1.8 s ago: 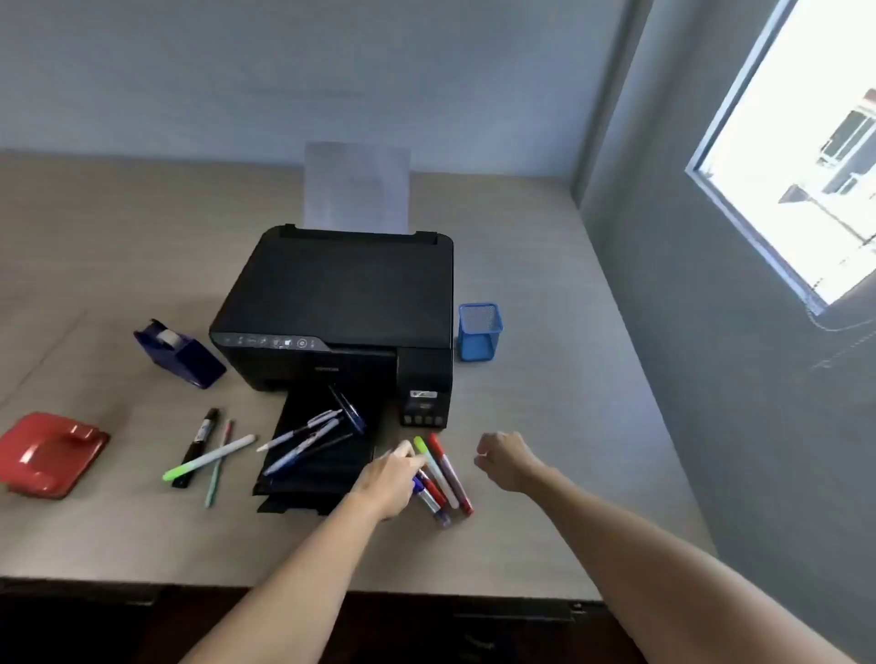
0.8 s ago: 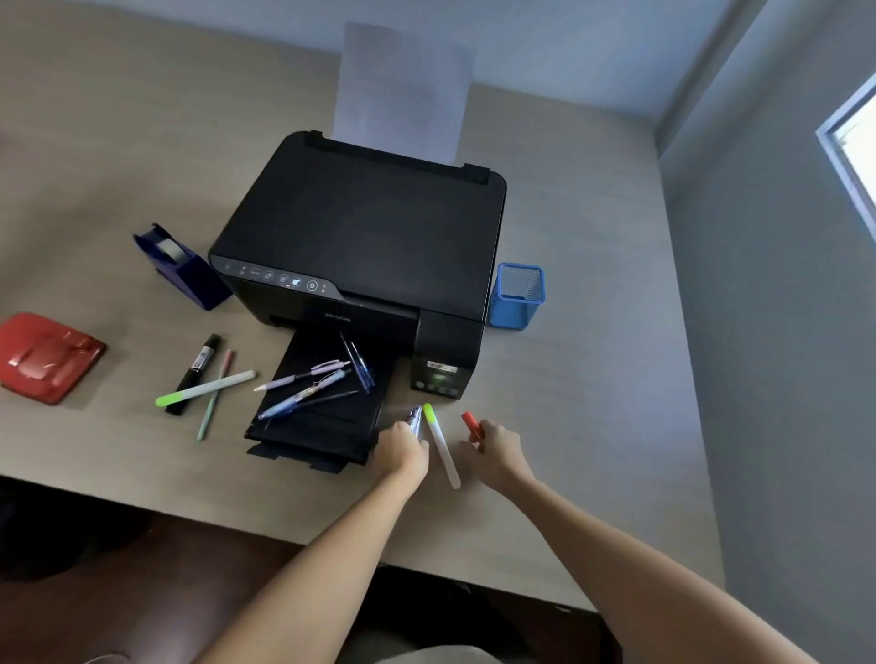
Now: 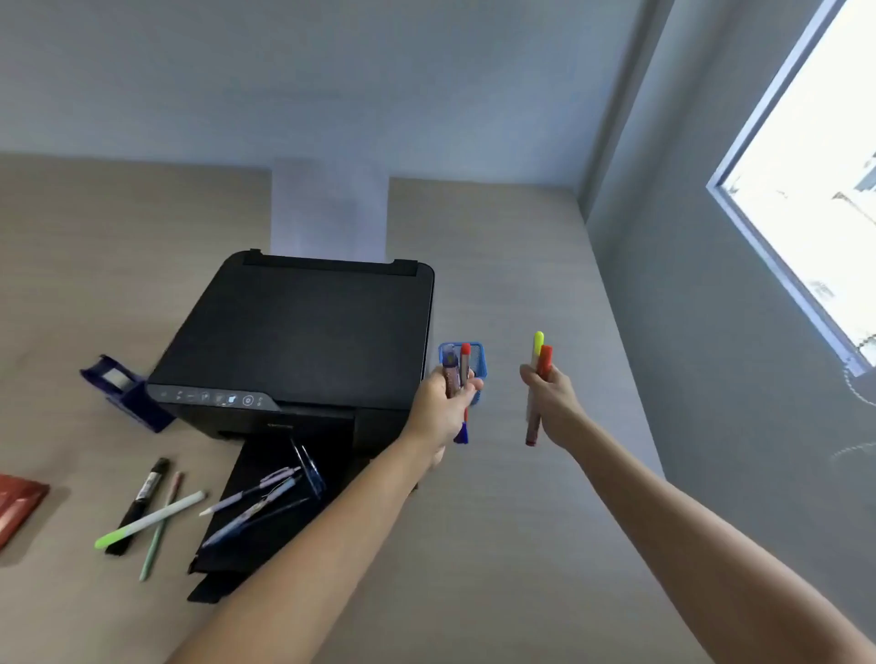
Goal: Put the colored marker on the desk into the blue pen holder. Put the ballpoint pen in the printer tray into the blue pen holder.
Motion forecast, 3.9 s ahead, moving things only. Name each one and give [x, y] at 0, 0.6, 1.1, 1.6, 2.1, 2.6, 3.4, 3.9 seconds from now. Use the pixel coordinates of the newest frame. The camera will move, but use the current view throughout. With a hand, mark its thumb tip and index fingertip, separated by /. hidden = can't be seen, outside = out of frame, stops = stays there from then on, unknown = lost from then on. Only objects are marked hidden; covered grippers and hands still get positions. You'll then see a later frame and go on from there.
bunch of blue and red markers: [458, 383] [456, 340] [492, 372] hidden hidden hidden hidden hidden
red and yellow-green marker pair: [539, 383] [502, 335] [508, 372] stops
pair of white and light blue ballpoint pens: [252, 501] [252, 501] [252, 501] [252, 501] [252, 501] [259, 484] [232, 480] [228, 477]
dark blue ballpoint pen: [305, 468] [305, 468] [305, 468] [305, 468] [305, 468] [305, 468] [326, 484] [325, 492]
left hand: [473, 383]/[478, 381] [469, 340]/[463, 345] [494, 366]/[476, 341] [307, 389]/[315, 381] [225, 493]/[250, 473] [255, 496]/[248, 487] [214, 500]/[207, 505] [218, 498]/[227, 515]
right hand: [523, 371]/[524, 380] [486, 330]/[486, 344] [511, 348]/[521, 345] [382, 316]/[378, 308] [312, 476]/[302, 473] [334, 477]/[339, 464] [346, 506]/[349, 498] [348, 515]/[353, 519]

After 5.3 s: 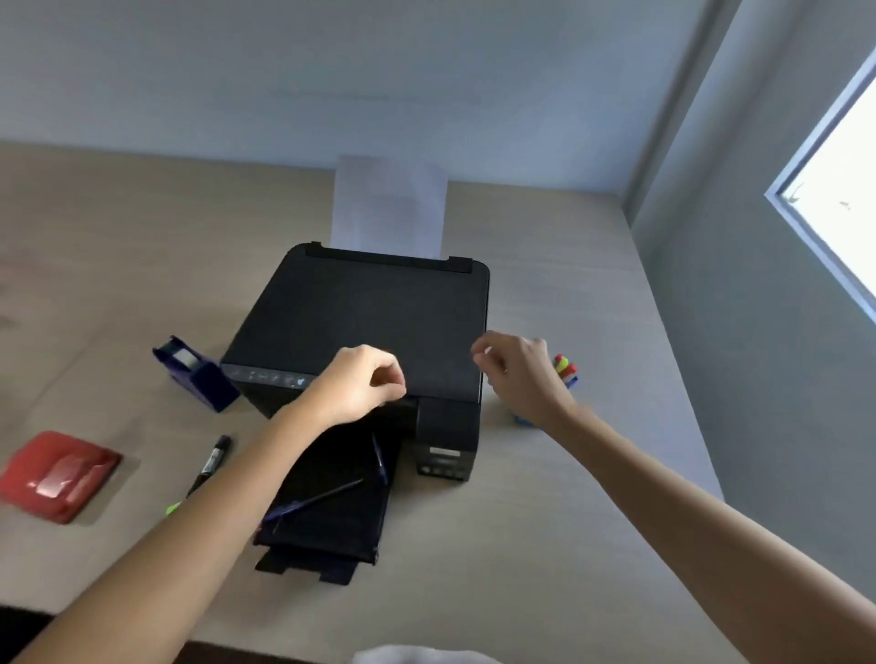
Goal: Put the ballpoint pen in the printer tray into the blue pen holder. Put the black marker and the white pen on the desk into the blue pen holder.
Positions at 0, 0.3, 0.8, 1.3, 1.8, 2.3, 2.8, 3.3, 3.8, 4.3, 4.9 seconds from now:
slim blue ballpoint pen: [315, 498] [333, 489] [285, 467] [448, 374] [541, 364] hidden hidden hidden hidden hidden hidden
slim blue ballpoint pen: [379, 460] [374, 458] [365, 455] [487, 503] [573, 394] [530, 367] hidden hidden hidden hidden hidden
black marker with green pencil: [211, 464] [211, 464] [211, 464] [211, 464] [211, 464] [211, 464] [211, 464] [194, 463] [234, 452] [196, 457] [487, 325]
white pen with green cap: [175, 508] [175, 508] [175, 508] [175, 508] [175, 508] [175, 508] [175, 508] [188, 498] [210, 493] [241, 402] [587, 369]
left hand: [403, 395]/[401, 398] [327, 499]/[320, 485] [272, 473]/[262, 484] [423, 377]/[446, 368] [518, 381]/[522, 377] [480, 341]/[479, 328] [145, 457]/[155, 462] [173, 487]/[193, 486] [209, 482]/[215, 452] [208, 455]/[205, 462] [506, 333]/[511, 328]
right hand: [485, 351]/[477, 357] [364, 459]/[366, 463] [391, 486]/[394, 479] [533, 524]/[540, 543] [607, 400]/[612, 410] [537, 348]/[542, 359] [239, 378]/[240, 381] [231, 515]/[241, 486] [257, 454]/[259, 441] [275, 370]/[281, 346] [628, 342]/[614, 344]

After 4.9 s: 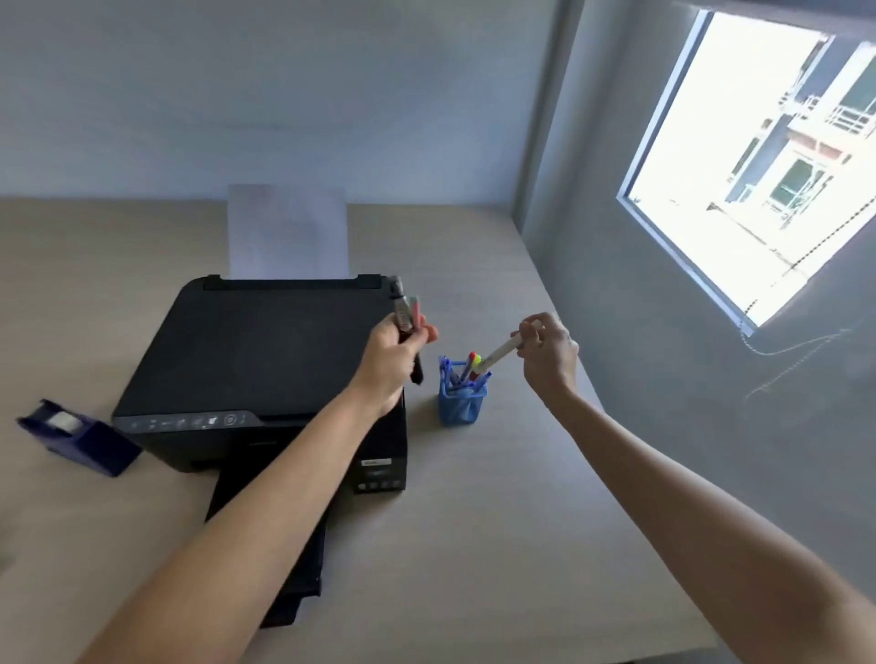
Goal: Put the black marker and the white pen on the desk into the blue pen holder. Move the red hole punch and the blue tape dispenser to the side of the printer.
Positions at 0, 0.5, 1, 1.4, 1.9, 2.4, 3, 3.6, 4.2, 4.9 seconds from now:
black marker with green pencil: [407, 329] [452, 364] hidden hidden hidden hidden hidden hidden hidden hidden
red hole punch: outside outside outside outside outside outside outside outside [381, 345] [456, 438]
blue tape dispenser: [78, 438] [78, 438] [78, 438] [78, 438] [78, 438] [78, 438] [75, 437] [46, 386] [449, 262] [508, 396]
left hand: [425, 333]/[428, 327] [467, 366]/[465, 370] [454, 358]/[450, 365] [428, 347]/[467, 353] [427, 306]/[430, 321] [112, 338]/[123, 339] outside outside [349, 326]/[357, 331] [447, 422]/[452, 425]
right hand: [530, 327]/[519, 330] [492, 362]/[487, 364] [501, 371]/[494, 363] [486, 376]/[471, 382] [496, 326]/[487, 324] [258, 291]/[250, 290] [43, 460]/[86, 426] [8, 388]/[63, 380] [451, 275]/[471, 285] [510, 404]/[524, 407]

